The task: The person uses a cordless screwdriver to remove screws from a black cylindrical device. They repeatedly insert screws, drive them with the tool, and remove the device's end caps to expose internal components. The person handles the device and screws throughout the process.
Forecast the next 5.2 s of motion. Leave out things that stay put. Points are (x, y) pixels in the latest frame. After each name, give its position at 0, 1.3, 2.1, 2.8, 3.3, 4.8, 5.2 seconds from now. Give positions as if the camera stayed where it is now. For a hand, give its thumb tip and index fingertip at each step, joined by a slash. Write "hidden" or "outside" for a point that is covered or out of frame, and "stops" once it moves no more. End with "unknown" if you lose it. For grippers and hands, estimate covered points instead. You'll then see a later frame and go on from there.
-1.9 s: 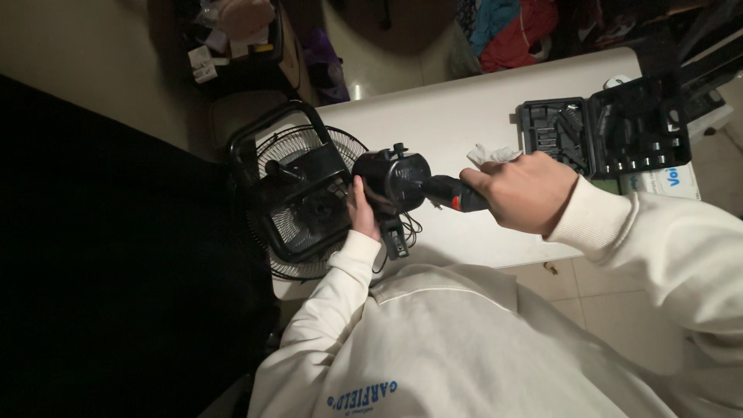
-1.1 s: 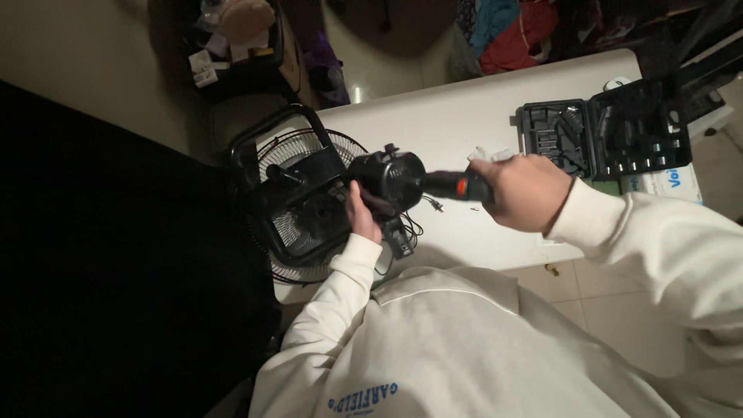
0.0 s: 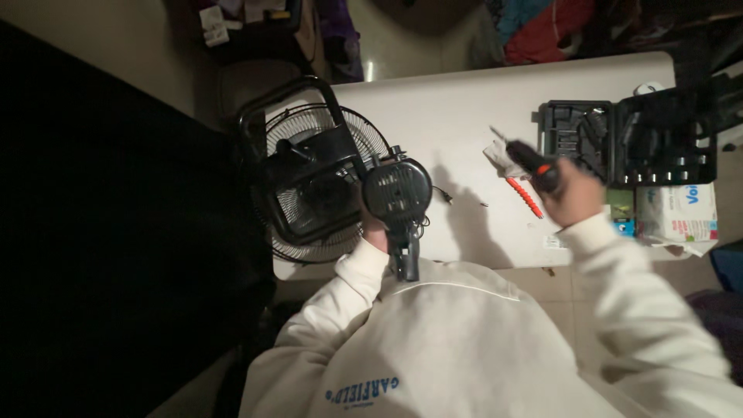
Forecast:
black cylindrical fan motor unit: (396, 194) (417, 201) (445, 194) (432, 207) (436, 223) (454, 241) (450, 231)
black and orange cordless screwdriver: (532, 165) (553, 254) stops
left hand: (361, 182)/(392, 173) (373, 203)/(396, 177) (436, 233)/(426, 209) (414, 246)/(431, 215) (426, 264)/(433, 204) (436, 249)/(452, 215) (433, 242)/(452, 215)
right hand: (537, 186)/(549, 169) (417, 260)/(468, 169) (448, 235)/(507, 160) (464, 271)/(471, 161) (471, 288)/(473, 188) (504, 235)/(501, 228) (502, 226)/(475, 212)

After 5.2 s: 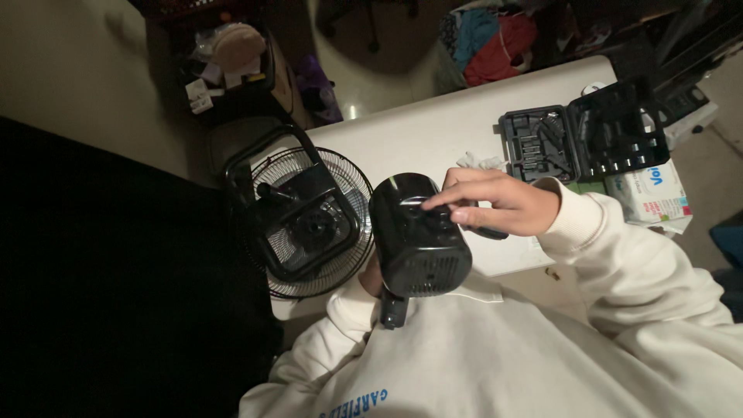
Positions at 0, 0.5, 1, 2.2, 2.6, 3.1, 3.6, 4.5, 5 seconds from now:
black cylindrical fan motor unit: (419, 235) (418, 226) (415, 186) (453, 193) (462, 207) (472, 186) (465, 185) (461, 185) (463, 195)
left hand: (409, 248)/(425, 222) (406, 244)/(416, 219) (403, 230)/(364, 190) (453, 266)/(436, 236) (463, 269)/(439, 236) (465, 258)/(425, 225) (458, 254)/(402, 206) (458, 254)/(413, 206) (455, 248)/(412, 212)
right hand: (457, 219)/(433, 211) (455, 204)/(433, 197) (444, 200)/(437, 151) (518, 183)/(470, 156) (527, 187)/(458, 128) (525, 186)/(463, 131) (528, 191)/(475, 142) (519, 182)/(470, 146) (523, 170)/(476, 139)

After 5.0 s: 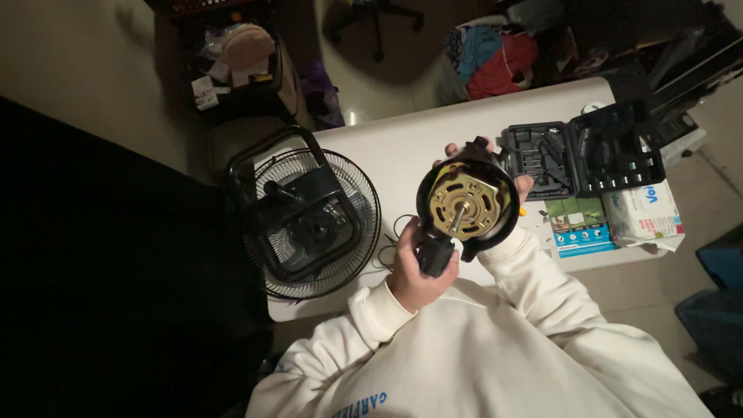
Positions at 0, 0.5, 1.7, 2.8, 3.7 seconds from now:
black cylindrical fan motor unit: (467, 204) (464, 211) (406, 236) (402, 215) (402, 223)
left hand: (456, 256)/(416, 219) (454, 261)/(414, 227) (341, 231)/(360, 215) (345, 225)/(374, 200) (362, 221)/(403, 207)
right hand: (526, 183)/(481, 151) (529, 189)/(473, 144) (430, 272)/(434, 221) (411, 273)/(429, 229) (422, 244)/(426, 201)

